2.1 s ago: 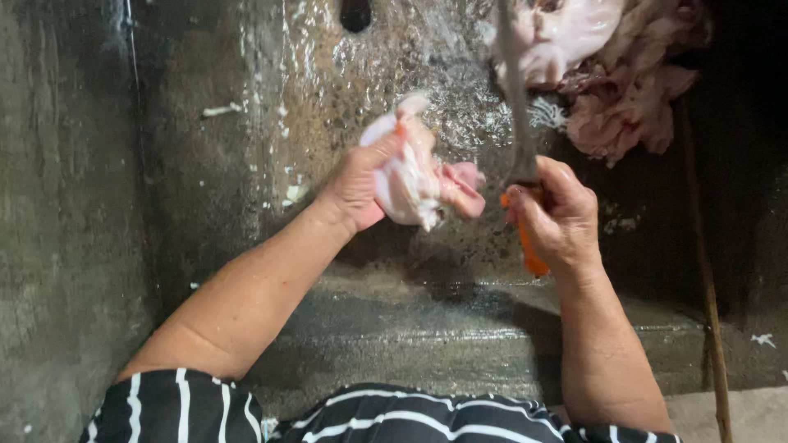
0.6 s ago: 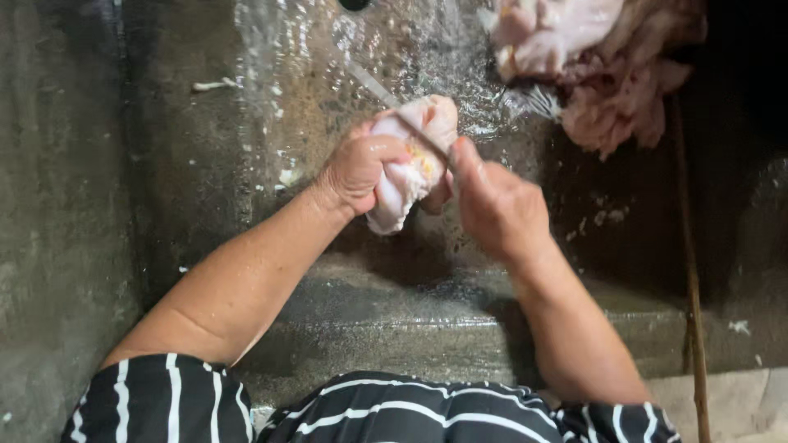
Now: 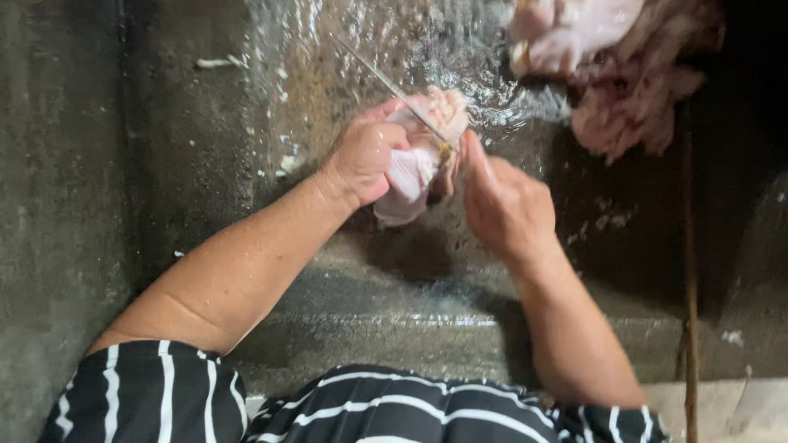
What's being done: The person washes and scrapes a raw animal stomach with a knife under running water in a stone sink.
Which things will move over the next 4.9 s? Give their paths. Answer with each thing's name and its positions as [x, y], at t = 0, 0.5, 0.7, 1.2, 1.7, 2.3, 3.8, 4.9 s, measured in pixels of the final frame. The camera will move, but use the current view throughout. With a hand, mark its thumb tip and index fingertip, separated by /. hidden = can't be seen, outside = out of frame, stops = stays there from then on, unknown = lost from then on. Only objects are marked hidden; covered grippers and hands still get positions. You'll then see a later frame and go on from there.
pale pink raw stomach piece: [421, 154] [418, 164] [420, 162] [418, 179] [415, 174] [414, 179] [419, 185] [428, 176]
long knife with orange handle: [435, 130] [472, 114] [462, 112] [477, 110] [445, 111] [448, 117] outside [494, 125]
left hand: [405, 146]/[428, 108] [405, 149]/[433, 110] [413, 142]/[426, 113] [430, 165]/[439, 149] [406, 174]/[440, 134] [411, 172]/[440, 133] [420, 177]/[439, 162] [434, 136]/[445, 139]
right hand: [485, 172]/[479, 133] [487, 161]/[486, 121] [493, 163]/[487, 130] [497, 158]/[497, 111] [479, 155]/[477, 117] [472, 167]/[466, 126] outside [508, 190]/[511, 138]

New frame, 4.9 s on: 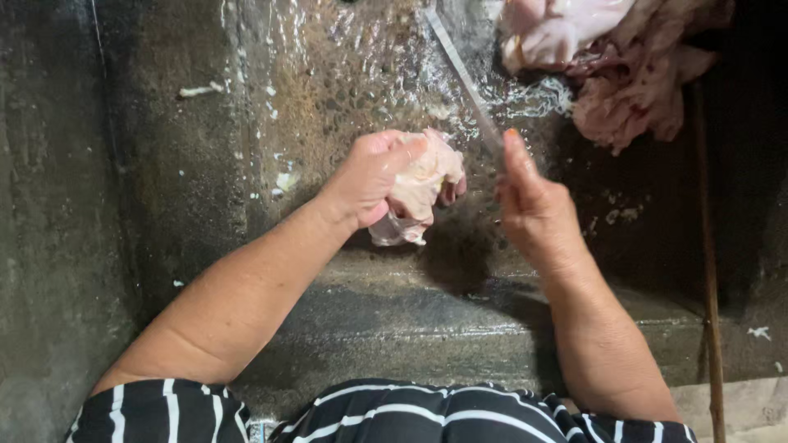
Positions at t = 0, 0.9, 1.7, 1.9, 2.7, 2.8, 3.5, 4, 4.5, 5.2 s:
pale pink raw stomach piece: [420, 183] [416, 169] [412, 170] [417, 165] [417, 168] [413, 173] [412, 189] [427, 156] [430, 170] [431, 186]
long knife with orange handle: [488, 126] [433, 122] [426, 116] [457, 113] [440, 116] [418, 140] [457, 6] outside [545, 117] [546, 127]
left hand: [423, 142]/[436, 144] [411, 179]/[441, 148] [417, 178]/[438, 148] [416, 182]/[445, 142] [409, 180]/[436, 136] [411, 180]/[437, 142] [442, 168]/[409, 139] [432, 172]/[458, 151] [434, 214]/[441, 209] [472, 179]/[467, 191]
right hand: [505, 192]/[505, 139] [470, 171]/[462, 129] [475, 168]/[469, 127] [480, 161]/[474, 126] [477, 169]/[474, 127] [475, 181]/[461, 141] [512, 64]/outside [482, 27]/outside [530, 165]/[550, 111] [535, 172]/[551, 121]

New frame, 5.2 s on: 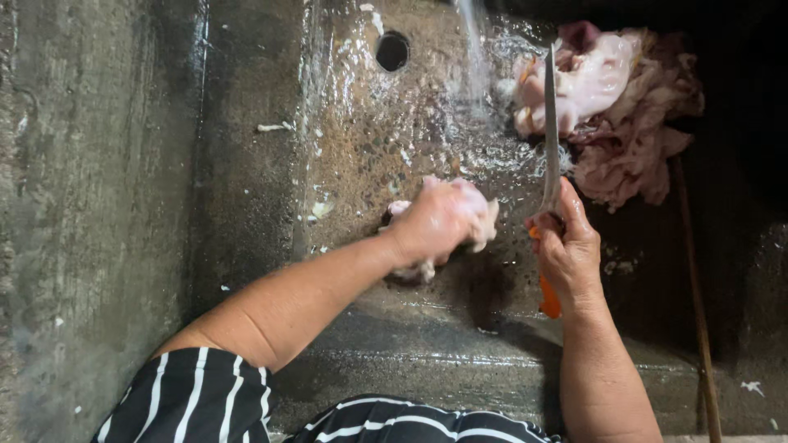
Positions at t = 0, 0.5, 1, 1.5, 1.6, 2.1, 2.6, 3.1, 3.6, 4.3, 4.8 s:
pale pink raw stomach piece: [452, 223] [438, 192] [440, 195] [443, 193] [444, 192] [438, 186] [440, 189] [445, 187] [442, 196] [439, 196] [438, 186]
long knife with orange handle: [552, 178] [454, 179] [504, 167] [469, 167] [502, 156] [445, 173] [494, 160] [465, 161] [488, 154] [464, 156] [487, 155]
left hand: [488, 218]/[483, 228] [426, 177]/[449, 155] [437, 174]/[455, 158] [436, 168]/[456, 164] [439, 171]/[459, 165] [419, 165]/[445, 151] [423, 162]/[444, 155] [436, 170]/[459, 170] [432, 162]/[449, 158] [429, 160]/[453, 163] [418, 160]/[439, 156]
right hand: [543, 217]/[556, 174] [491, 230]/[482, 190] [507, 205]/[509, 163] [494, 205]/[493, 170] [505, 206]/[506, 162] [488, 217]/[484, 173] [495, 208]/[503, 164] [506, 209]/[507, 168] [501, 207]/[505, 165] [496, 209]/[496, 170] [497, 202]/[500, 159]

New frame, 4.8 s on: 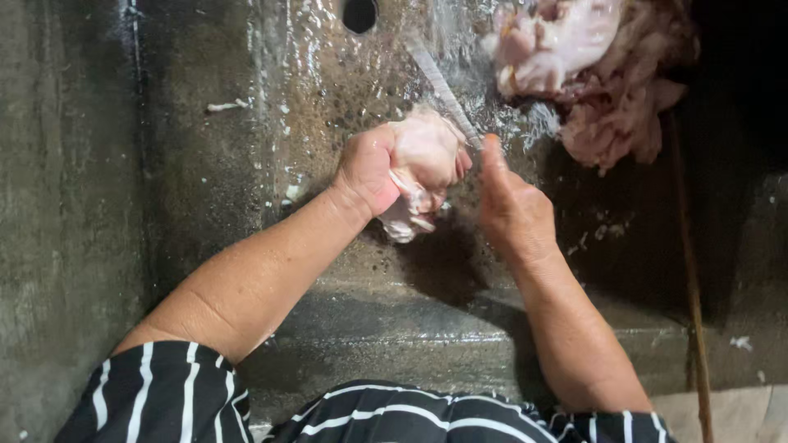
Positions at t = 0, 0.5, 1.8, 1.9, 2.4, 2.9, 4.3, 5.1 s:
pale pink raw stomach piece: [422, 169] [430, 179] [440, 172] [439, 169] [435, 192] [384, 234] [397, 301] [407, 269]
long knife with orange handle: [470, 133] [486, 102] [542, 150] [551, 145] [545, 171] [531, 198] [459, 254] [453, 200]
left hand: [400, 142]/[422, 137] [417, 116]/[438, 136] [450, 221]/[456, 200] [452, 208]/[455, 189] [449, 225]/[468, 211] [417, 247]/[413, 232] [391, 299]/[419, 269] [400, 278]/[429, 236]
right hand: [482, 182]/[483, 137] [507, 163]/[503, 106] [541, 199]/[556, 162] [545, 192]/[556, 158] [535, 200]/[537, 175] [525, 222]/[525, 201] [470, 279]/[475, 261] [469, 231]/[464, 206]

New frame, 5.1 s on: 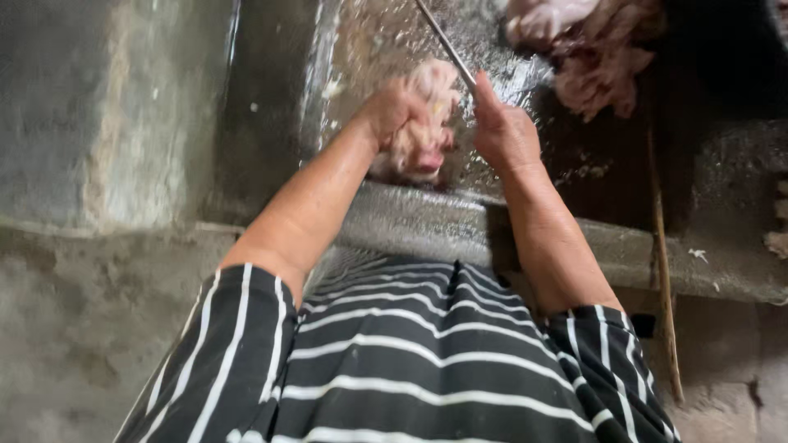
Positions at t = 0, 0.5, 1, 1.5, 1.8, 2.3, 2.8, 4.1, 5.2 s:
pale pink raw stomach piece: [426, 123] [429, 61] [438, 42] [432, 19] [429, 38] [432, 42] [431, 35] outside outside
long knife with orange handle: [464, 74] [522, 52] [485, 4] [447, 1] [440, 13] [480, 8] [443, 25] outside outside
left hand: [421, 122]/[445, 98] [420, 49]/[457, 41] [417, 35]/[458, 12] [427, 21]/outside [432, 36]/[455, 12] [422, 46]/[449, 15] [431, 21]/[459, 6] outside outside
right hand: [476, 108]/[473, 77] [514, 72]/[538, 22] [487, 47]/[494, 5] [476, 47]/[473, 5] [471, 44]/[470, 4] [478, 43]/[480, 4] [477, 55]/[474, 18] outside outside

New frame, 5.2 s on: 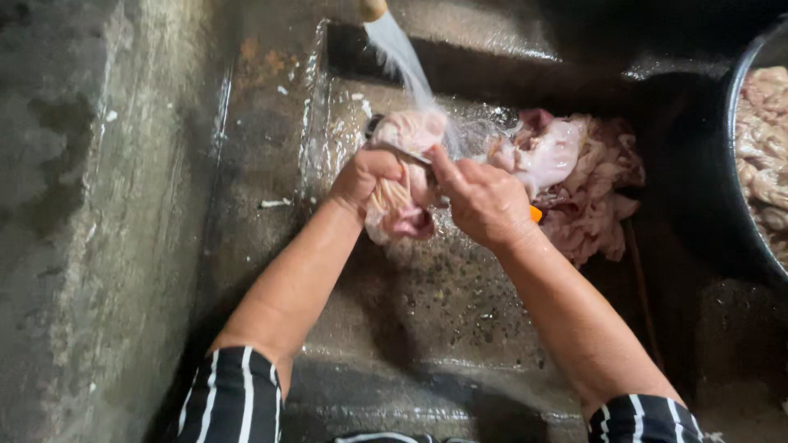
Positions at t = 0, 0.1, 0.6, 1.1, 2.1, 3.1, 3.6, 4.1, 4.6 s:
pale pink raw stomach piece: [404, 176] [408, 182] [404, 189] [405, 180] [400, 180] [406, 215] [410, 216] [414, 208] [421, 228]
long knife with orange handle: [422, 160] [455, 133] [444, 151] [445, 140] [440, 134] [523, 182] [463, 228] [493, 216] [451, 223]
left hand: [392, 174]/[439, 147] [390, 178]/[441, 147] [390, 168]/[434, 154] [392, 173]/[441, 161] [389, 177]/[438, 150] [442, 165]/[442, 173] [408, 204]/[403, 205] [410, 213]/[414, 204] [415, 239]/[426, 230]
right hand: [469, 179]/[449, 139] [475, 165]/[462, 119] [463, 180]/[458, 138] [462, 178]/[459, 138] [461, 170]/[451, 132] [528, 230]/[537, 193] [478, 266]/[477, 233] [500, 253]/[504, 219] [472, 251]/[468, 223]

